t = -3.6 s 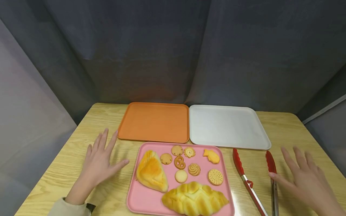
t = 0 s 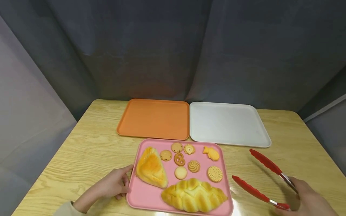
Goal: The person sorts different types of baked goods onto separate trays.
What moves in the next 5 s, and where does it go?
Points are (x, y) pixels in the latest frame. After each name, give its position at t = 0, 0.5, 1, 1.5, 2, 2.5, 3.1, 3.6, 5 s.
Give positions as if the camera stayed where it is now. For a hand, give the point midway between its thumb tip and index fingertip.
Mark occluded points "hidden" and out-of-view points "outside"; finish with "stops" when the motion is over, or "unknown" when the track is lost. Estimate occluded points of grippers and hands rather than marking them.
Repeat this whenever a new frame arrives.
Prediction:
red and steel tongs: (281, 192) (270, 191) (264, 197) (251, 198) (240, 196) (235, 195) (235, 195) (237, 194) (236, 164)
long braided bread: (194, 195) (194, 195) (194, 195) (194, 195) (194, 195) (194, 195) (195, 194) (195, 193) (194, 158)
right hand: (282, 189) (269, 187) (258, 192) (247, 194) (235, 193) (229, 191) (229, 193) (231, 193) (234, 163)

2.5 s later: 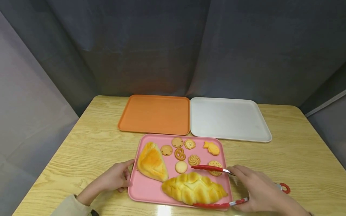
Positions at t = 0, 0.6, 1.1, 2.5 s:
red and steel tongs: (235, 188) (235, 189) (236, 188) (236, 159)
long braided bread: (195, 188) (195, 188) (195, 187) (194, 153)
right hand: (229, 185) (229, 187) (230, 187) (234, 157)

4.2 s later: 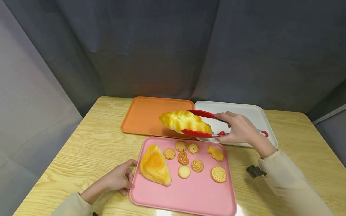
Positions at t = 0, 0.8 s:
red and steel tongs: (219, 127) (211, 114)
long braided bread: (185, 122) (179, 110)
right hand: (218, 127) (210, 114)

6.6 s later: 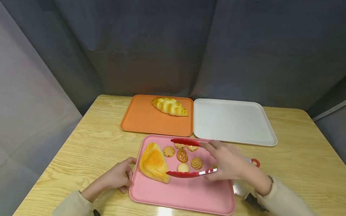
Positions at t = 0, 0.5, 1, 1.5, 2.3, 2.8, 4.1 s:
red and steel tongs: (206, 160) (193, 163) (185, 164) (183, 164) (185, 157) (183, 143) (171, 123)
triangular pastry: (154, 163) (154, 163) (154, 163) (153, 161) (154, 151) (154, 138) (147, 119)
right hand: (205, 158) (194, 162) (187, 163) (185, 163) (185, 156) (185, 144) (174, 124)

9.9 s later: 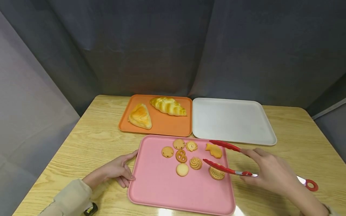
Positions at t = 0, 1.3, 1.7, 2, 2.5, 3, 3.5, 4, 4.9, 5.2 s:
red and steel tongs: (245, 164) (248, 160) (251, 160) (251, 160) (248, 154) (244, 141) (242, 127) (240, 114) (233, 108) (230, 107)
fish-shaped cookie: (214, 151) (214, 151) (217, 147) (216, 147) (212, 142) (209, 127) (209, 114) (210, 102) (208, 99) (206, 100)
right hand: (243, 163) (247, 162) (249, 161) (249, 161) (246, 155) (243, 141) (241, 128) (240, 116) (234, 111) (230, 110)

